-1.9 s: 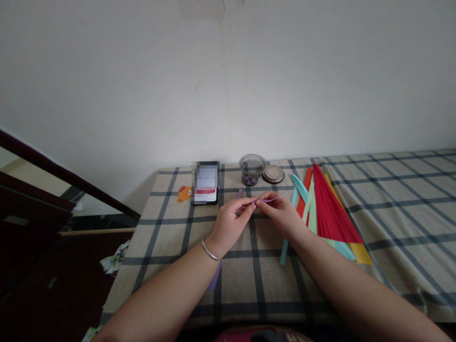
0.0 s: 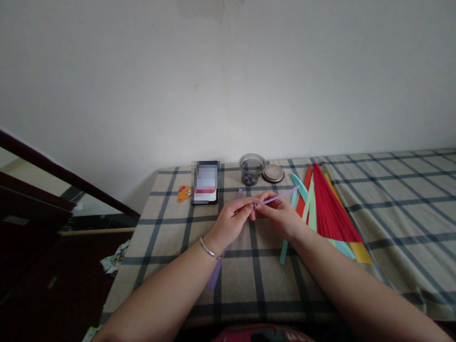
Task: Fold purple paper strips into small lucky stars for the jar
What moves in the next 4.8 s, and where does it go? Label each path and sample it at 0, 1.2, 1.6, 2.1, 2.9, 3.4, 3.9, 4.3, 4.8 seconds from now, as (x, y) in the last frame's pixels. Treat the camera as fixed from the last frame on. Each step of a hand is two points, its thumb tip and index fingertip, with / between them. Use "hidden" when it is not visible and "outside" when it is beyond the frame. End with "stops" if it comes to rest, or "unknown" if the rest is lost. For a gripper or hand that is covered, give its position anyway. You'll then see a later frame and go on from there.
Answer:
left hand: (254, 204)/(263, 202) (254, 206)/(256, 201) (253, 204)/(254, 200) (252, 202)/(255, 200) (253, 203)/(260, 201) (254, 204)/(254, 206) stops

